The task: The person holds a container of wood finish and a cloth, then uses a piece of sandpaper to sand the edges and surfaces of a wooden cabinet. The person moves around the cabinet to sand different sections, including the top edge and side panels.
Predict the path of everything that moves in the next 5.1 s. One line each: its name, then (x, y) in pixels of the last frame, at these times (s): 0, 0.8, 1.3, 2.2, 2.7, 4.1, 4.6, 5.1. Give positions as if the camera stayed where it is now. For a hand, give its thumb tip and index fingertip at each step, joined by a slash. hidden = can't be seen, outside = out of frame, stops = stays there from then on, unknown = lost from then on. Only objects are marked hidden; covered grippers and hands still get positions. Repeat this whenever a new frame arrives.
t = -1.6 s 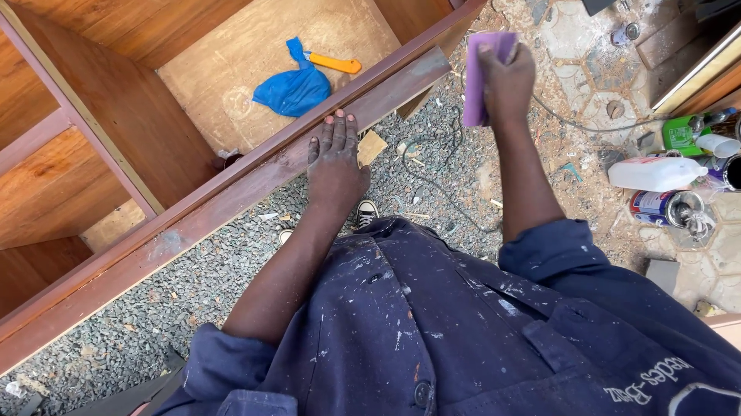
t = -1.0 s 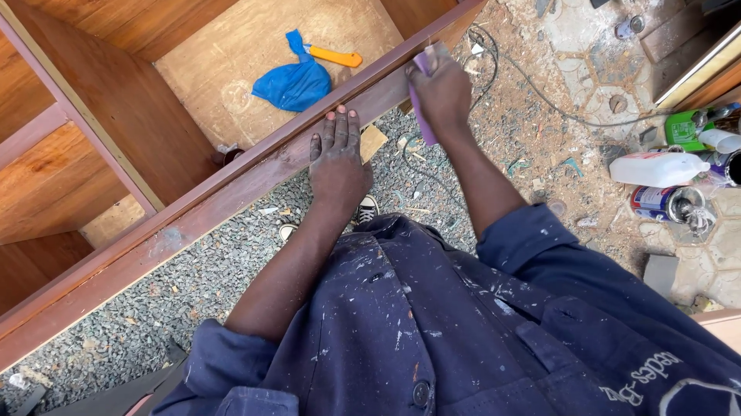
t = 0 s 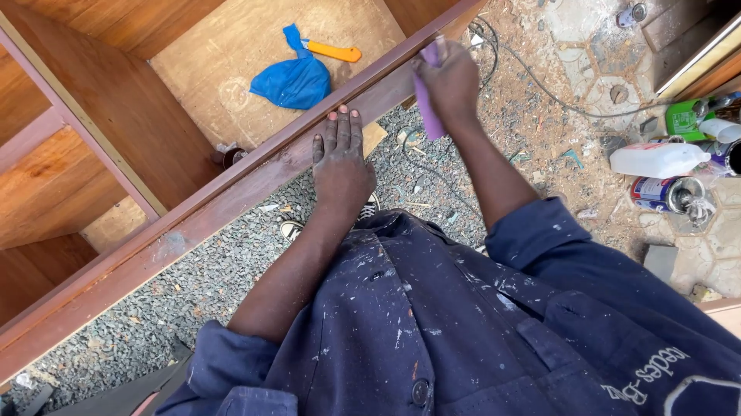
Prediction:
purple sandpaper sheet: (428, 90) (463, 76) (402, 121) (425, 126) (400, 106) (403, 104) (431, 82) (460, 71)
left hand: (369, 162)/(353, 112) (370, 167)/(354, 113) (373, 163)/(358, 118) (417, 174)/(426, 148) (347, 164)/(341, 130) (357, 138)/(331, 119) (349, 143)/(327, 121) (352, 154)/(324, 124)
right hand: (416, 60)/(423, 58) (474, 37)/(473, 37) (406, 102)/(423, 96) (411, 116)/(414, 115) (421, 125)/(397, 112) (409, 123)/(372, 96) (433, 94)/(414, 87) (456, 92)/(427, 66)

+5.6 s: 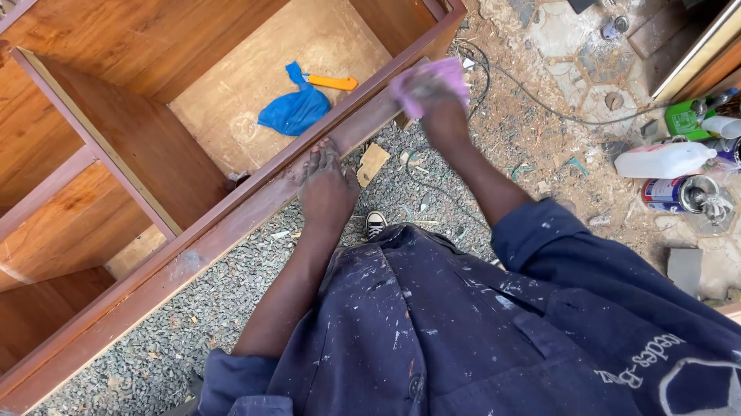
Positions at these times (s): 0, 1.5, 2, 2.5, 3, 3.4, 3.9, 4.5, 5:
purple sandpaper sheet: (430, 88) (289, 217) (266, 221) (326, 164) (399, 115) (422, 96) (446, 75) (413, 108) (210, 272)
left hand: (353, 171)/(327, 146) (233, 277)/(198, 257) (202, 281)/(191, 253) (201, 286)/(188, 255) (253, 266)/(226, 241) (284, 230)/(260, 205) (306, 224)/(263, 198) (249, 273)/(205, 254) (167, 346)/(129, 327)
right hand: (410, 131)/(383, 112) (289, 238)/(261, 226) (271, 237)/(256, 233) (345, 189)/(317, 177) (381, 130)/(370, 106) (424, 114)/(397, 84) (436, 88)/(417, 69) (393, 126)/(382, 99) (206, 289)/(193, 278)

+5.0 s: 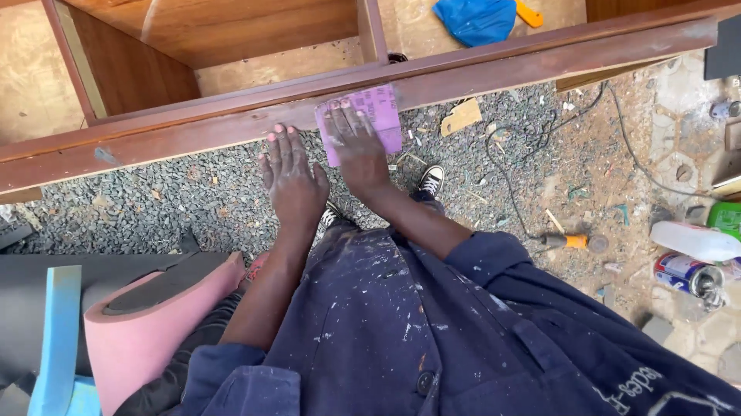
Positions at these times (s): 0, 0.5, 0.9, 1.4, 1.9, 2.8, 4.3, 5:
purple sandpaper sheet: (360, 125) (374, 119) (363, 116) (390, 108) (416, 107) (415, 108) (393, 132) (434, 123)
left hand: (319, 171)/(292, 133) (303, 165)/(285, 130) (299, 170)/(280, 129) (296, 169)/(278, 128) (294, 170)/(279, 126) (290, 165)/(279, 127) (380, 119)/(366, 114) (426, 114)/(422, 115)
right hand: (347, 140)/(340, 123) (354, 124)/(347, 117) (358, 134)/(349, 127) (386, 127)/(366, 108) (401, 126)/(386, 114) (405, 125)/(390, 110) (398, 127)/(392, 106) (477, 125)/(447, 111)

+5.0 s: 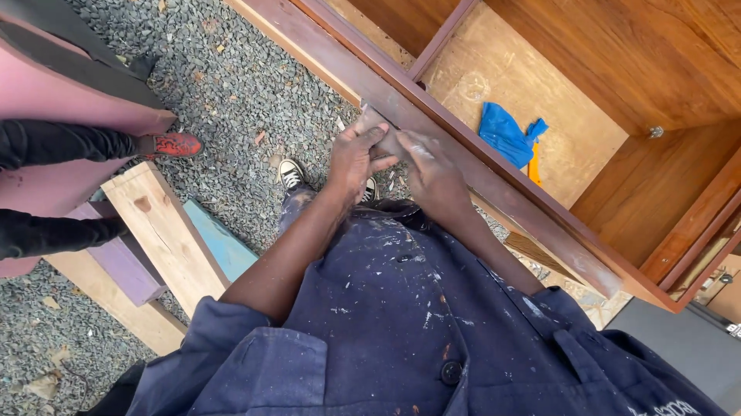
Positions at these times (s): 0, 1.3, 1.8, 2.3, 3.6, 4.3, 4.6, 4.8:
purple sandpaper sheet: (383, 134) (348, 94) (388, 121) (331, 80) (341, 87) (421, 159) (328, 82) (380, 129)
left hand: (384, 120)/(384, 123) (341, 92)/(348, 98) (379, 120)/(387, 145) (331, 82)/(339, 102) (304, 36)/(307, 58) (270, 27)/outside (272, 24)/(257, 16) (266, 26)/outside
right hand: (409, 168)/(399, 134) (360, 152)/(345, 89) (407, 158)/(381, 124) (362, 116)/(331, 77) (351, 115)/(341, 82) (418, 192)/(412, 146) (367, 127)/(333, 73) (398, 153)/(375, 118)

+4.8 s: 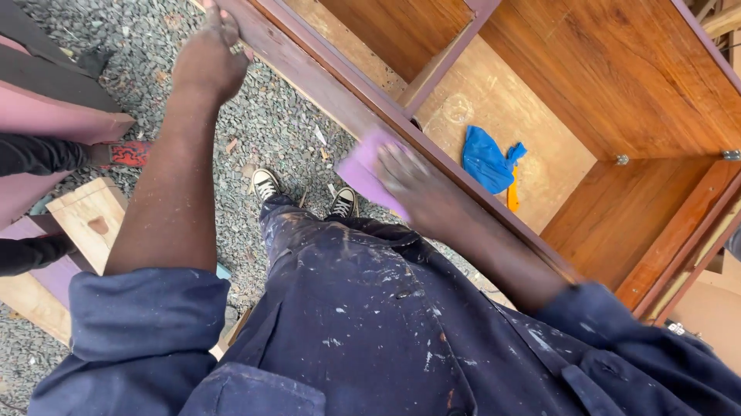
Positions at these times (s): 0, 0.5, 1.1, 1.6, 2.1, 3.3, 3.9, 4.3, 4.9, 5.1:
purple sandpaper sheet: (375, 169) (302, 102) (303, 104) (352, 151) (305, 111) (311, 113) (354, 131) (393, 175) (362, 158) (284, 88)
left hand: (250, 50)/(230, 17) (222, 36)/(219, 1) (216, 47)/(230, 10) (228, 36)/(231, 27) (223, 36)/(230, 8) (226, 23)/(224, 37) (226, 19)/outside (223, 36)/(222, 4) (211, 42)/(231, 12) (182, 2)/(193, 12)
right hand: (393, 194)/(371, 159) (350, 148)/(309, 97) (333, 147)/(308, 91) (366, 193)/(351, 138) (311, 149)/(303, 103) (321, 158)/(318, 104) (361, 168)/(359, 130) (398, 206)/(391, 169) (378, 194)/(357, 146) (294, 131)/(292, 86)

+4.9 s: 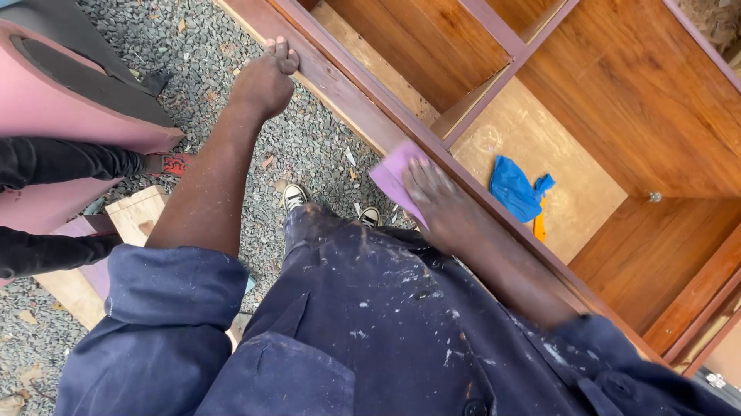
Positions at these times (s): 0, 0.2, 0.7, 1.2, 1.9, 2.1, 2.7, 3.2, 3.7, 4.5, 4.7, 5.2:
purple sandpaper sheet: (403, 179) (339, 114) outside (322, 103) (338, 114) (226, 8) (231, 13) outside outside outside outside outside
left hand: (279, 72)/(297, 48) (259, 39)/(266, 47) outside/(197, 4) outside outside outside outside outside outside outside outside outside
right hand: (416, 213)/(400, 168) (345, 152)/(345, 112) (208, 19)/outside (315, 128)/(324, 106) (333, 145)/(336, 108) (239, 62)/(233, 7) (244, 57)/(230, 10) (197, 1)/outside outside outside outside outside

